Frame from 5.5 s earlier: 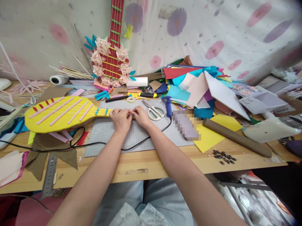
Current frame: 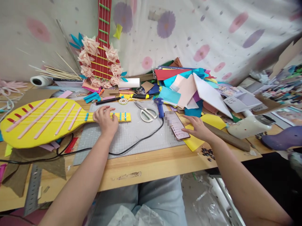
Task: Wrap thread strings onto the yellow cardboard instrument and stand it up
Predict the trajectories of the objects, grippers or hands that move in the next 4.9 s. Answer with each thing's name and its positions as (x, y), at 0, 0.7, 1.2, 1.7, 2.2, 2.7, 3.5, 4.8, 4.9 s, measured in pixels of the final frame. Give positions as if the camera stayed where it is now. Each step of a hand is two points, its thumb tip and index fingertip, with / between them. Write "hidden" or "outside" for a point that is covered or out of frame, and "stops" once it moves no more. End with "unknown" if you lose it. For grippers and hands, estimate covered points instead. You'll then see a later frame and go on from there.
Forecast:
left hand: (114, 115)/(115, 111) (112, 116)/(114, 110) (116, 117)/(117, 112) (116, 118)/(118, 113) (113, 116)/(114, 111) (122, 117)/(121, 118) (123, 117)/(123, 118) stops
right hand: (182, 128)/(182, 117) (182, 131)/(183, 117) (179, 120)/(179, 111) (181, 120)/(180, 113) (155, 121)/(152, 120) (128, 116)/(127, 116) (127, 116)/(128, 118) stops

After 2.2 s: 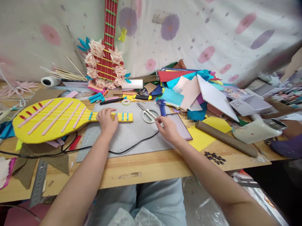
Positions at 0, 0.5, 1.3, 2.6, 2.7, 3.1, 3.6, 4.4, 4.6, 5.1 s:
left hand: (116, 115)/(116, 111) (124, 117)/(123, 118) (125, 117)/(126, 118) stops
right hand: (157, 122)/(154, 120) (130, 116)/(130, 116) (129, 116)/(130, 118) (129, 115)/(130, 119) (129, 116)/(130, 119) (131, 115)/(130, 117) (129, 116)/(129, 118) stops

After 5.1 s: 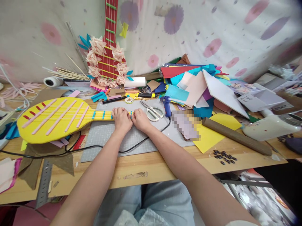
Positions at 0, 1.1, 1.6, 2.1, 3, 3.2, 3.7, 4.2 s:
left hand: (129, 116)/(130, 117) (129, 116)/(129, 118) (128, 118)/(128, 118) (129, 117)/(128, 118) (129, 118)/(129, 118) (129, 117)/(129, 118) (126, 117)/(127, 115) (124, 118)/(123, 119)
right hand: (132, 115)/(133, 115) (134, 115)/(134, 116) (137, 113)/(136, 114) (135, 116)/(135, 118) (145, 111)/(144, 111) (152, 112)/(152, 109) (152, 111)/(152, 109) (134, 116)/(133, 115)

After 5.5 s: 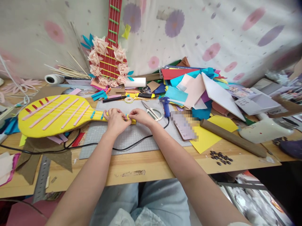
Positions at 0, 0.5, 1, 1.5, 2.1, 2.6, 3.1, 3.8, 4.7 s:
yellow cardboard instrument: (66, 116) (66, 116) (67, 115) (76, 113) (85, 103) stops
left hand: (129, 119)/(126, 120) (127, 117)/(126, 120) (131, 116)/(130, 118) (134, 112)/(133, 114) (132, 116)/(130, 117) (132, 119)/(130, 120) (131, 120)/(130, 120) stops
right hand: (129, 117)/(130, 118) (131, 116)/(130, 118) (134, 114)/(133, 115) (139, 110)/(137, 111) (135, 115)/(135, 116) (130, 118)/(132, 119) (130, 119)/(132, 120) stops

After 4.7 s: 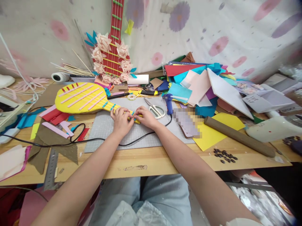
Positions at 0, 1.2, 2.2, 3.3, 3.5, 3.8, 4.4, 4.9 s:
left hand: (132, 118)/(132, 119) (132, 117)/(131, 118) (133, 117)/(132, 117) (133, 117)/(133, 117) (132, 117)/(132, 117) (133, 117)/(133, 117) (134, 117)/(134, 117) (128, 113)/(130, 111)

